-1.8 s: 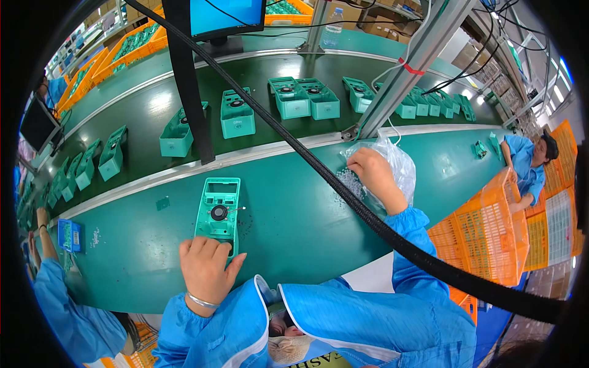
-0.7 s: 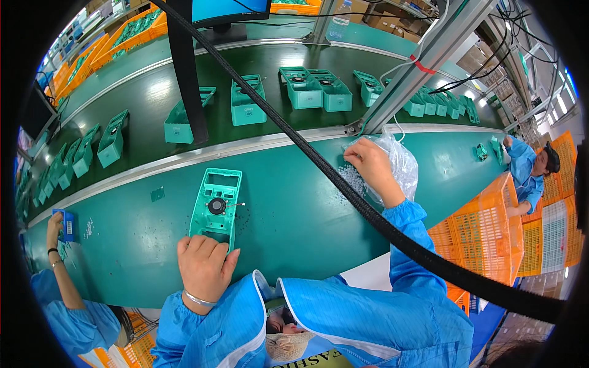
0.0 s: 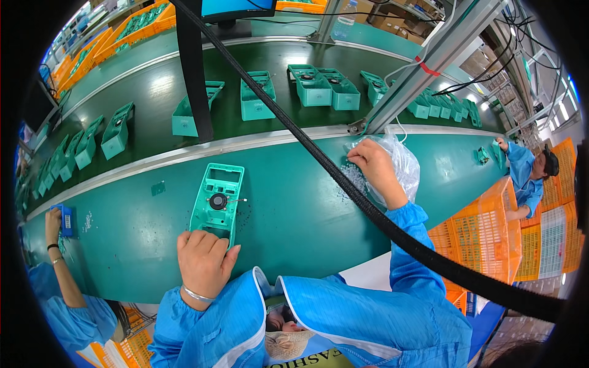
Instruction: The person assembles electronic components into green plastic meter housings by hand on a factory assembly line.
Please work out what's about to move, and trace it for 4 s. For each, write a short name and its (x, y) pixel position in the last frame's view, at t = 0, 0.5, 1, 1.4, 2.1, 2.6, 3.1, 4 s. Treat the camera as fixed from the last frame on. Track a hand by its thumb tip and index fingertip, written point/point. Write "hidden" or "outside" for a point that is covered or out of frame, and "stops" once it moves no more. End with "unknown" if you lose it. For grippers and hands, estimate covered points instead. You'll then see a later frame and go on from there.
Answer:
green plastic meter housing: (216, 207) (218, 213) (222, 223) (222, 223) (213, 224) (210, 224) (206, 225) (205, 229)
left hand: (236, 249)/(225, 248) (230, 256)/(223, 257) (235, 264)/(227, 266) (236, 264)/(228, 267) (223, 266)/(215, 268) (218, 265)/(210, 270) (214, 268)/(208, 270) (210, 272)/(202, 270)
right hand: (351, 159)/(351, 156) (332, 163)/(333, 160) (228, 193)/(227, 189) (225, 195)/(226, 192) (226, 209)/(217, 200) (335, 165)/(337, 161) (332, 166)/(333, 166) (227, 237)/(222, 234)

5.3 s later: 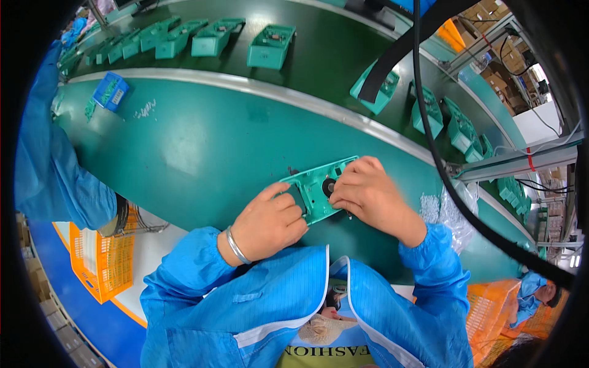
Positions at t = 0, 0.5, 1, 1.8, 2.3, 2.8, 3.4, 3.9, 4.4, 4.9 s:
green plastic meter housing: (320, 190) (323, 59) (333, 62) stops
green plastic meter housing: (271, 46) (271, 46) (277, 42) (271, 158) (286, 182) (288, 185) (289, 189) (281, 186) stops
left hand: (297, 228)/(293, 227) (334, 81)/(324, 83) (292, 55)/(286, 45) (255, 211)/(254, 205) (269, 234)/(268, 228) (267, 238)/(268, 232) (263, 233)/(264, 229) (257, 229)/(258, 226) (256, 228)/(252, 226) (252, 230)/(251, 228)
right hand: (337, 202)/(334, 196) (363, 232)/(365, 225) (383, 234)/(385, 229) (429, 206)/(430, 203) (427, 191)/(429, 189) (423, 189)/(424, 188) (391, 188)/(393, 184) (302, 205)/(303, 200) (301, 199)/(302, 198) (291, 207)/(292, 205)

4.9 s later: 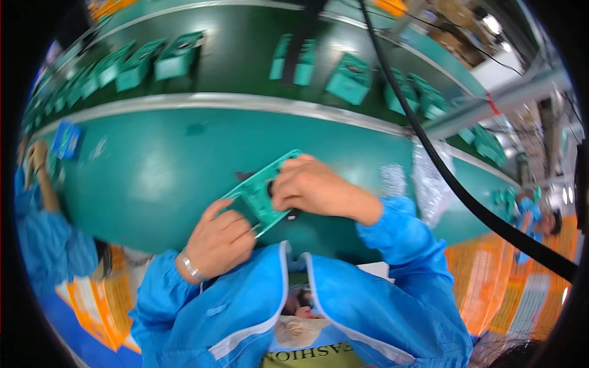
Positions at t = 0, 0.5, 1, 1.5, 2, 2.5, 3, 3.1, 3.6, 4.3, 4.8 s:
green plastic meter housing: (265, 193) (249, 132) (245, 45) (234, 53) stops
green plastic meter housing: (179, 55) (179, 55) (179, 55) (184, 52) (177, 59) (182, 121) (211, 186) (215, 191) (224, 207) stops
left hand: (249, 245)/(248, 244) (211, 183)/(211, 177) (237, 67)/(235, 63) (196, 55)/(190, 44) (179, 69)/(174, 67) (173, 159)/(169, 153) (206, 233)/(202, 225) (211, 237)/(207, 230) (223, 255)/(223, 243) (220, 260)/(226, 245) (213, 257)/(217, 242)
right hand: (281, 212)/(282, 210) (371, 175)/(371, 166) (371, 172)/(373, 171) (350, 179)/(353, 176) (346, 180)/(348, 177) (344, 179)/(346, 176) (342, 177)/(343, 175) (344, 177)/(344, 175) (246, 182)/(247, 178) (236, 186)/(236, 180) (233, 195)/(229, 184)

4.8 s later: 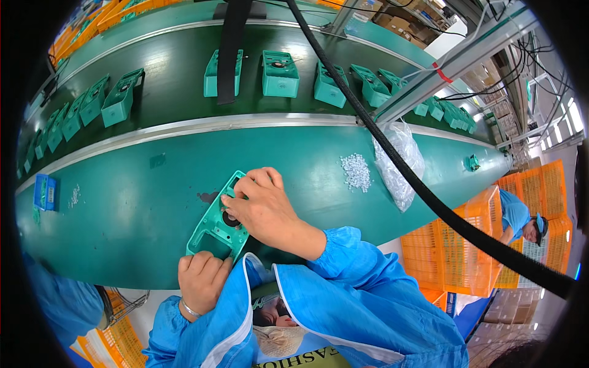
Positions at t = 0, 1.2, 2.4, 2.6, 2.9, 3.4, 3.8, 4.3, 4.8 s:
green plastic meter housing: (226, 221) (228, 224) (224, 230) (224, 230) (223, 231) (220, 230) (163, 168) (192, 75) (194, 77)
green plastic meter housing: (122, 97) (122, 97) (122, 97) (122, 97) (122, 97) (122, 97) (122, 97) (122, 97) (140, 90)
left hand: (226, 274)/(228, 258) (233, 272)/(232, 259) (222, 271)/(223, 262) (223, 271)/(224, 262) (222, 272)/(224, 262) (222, 271)/(223, 261) (187, 200)/(183, 195) (195, 88)/(186, 78) (145, 107)/(138, 107)
right hand: (232, 211)/(227, 202) (343, 162)/(344, 160) (260, 241)/(253, 238) (260, 237)/(251, 237) (253, 239)/(248, 236) (247, 239)/(246, 234) (273, 218)/(267, 209) (288, 221)/(285, 215) (353, 155)/(355, 153)

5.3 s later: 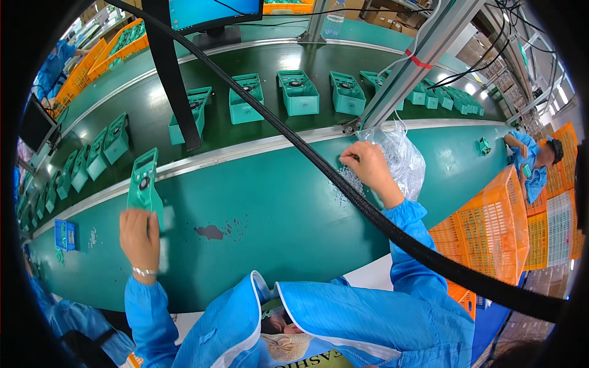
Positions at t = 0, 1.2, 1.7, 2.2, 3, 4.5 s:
green plastic meter housing: (144, 190) (200, 247) (199, 247) (195, 247) (190, 248) (198, 259)
left hand: (152, 215)/(148, 218) (217, 293)/(210, 289) (216, 294)/(209, 291) (212, 294)/(205, 291) (208, 295)/(201, 292) (209, 305)/(207, 302)
right hand: (342, 161)/(345, 159) (340, 163)/(341, 160) (335, 162)/(336, 163) (330, 161)/(331, 159) (325, 164)/(326, 163) (202, 234)/(197, 233)

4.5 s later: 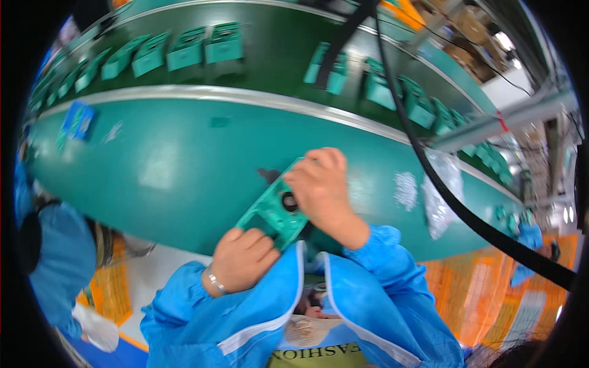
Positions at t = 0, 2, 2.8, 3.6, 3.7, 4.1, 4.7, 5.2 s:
green plastic meter housing: (281, 207) (269, 208) (265, 207) (262, 210) (262, 210) (259, 195) (256, 173) (295, 60)
left hand: (269, 260)/(269, 255) (249, 261)/(251, 253) (245, 258)/(243, 254) (244, 252)/(242, 252) (244, 252)/(242, 252) unknown
right hand: (293, 183)/(291, 180) (376, 188)/(378, 185) (378, 191)/(377, 188) (288, 226)/(283, 224) (289, 227)/(283, 223) (287, 223)/(284, 221) (306, 202)/(303, 190) (323, 220)/(323, 214)

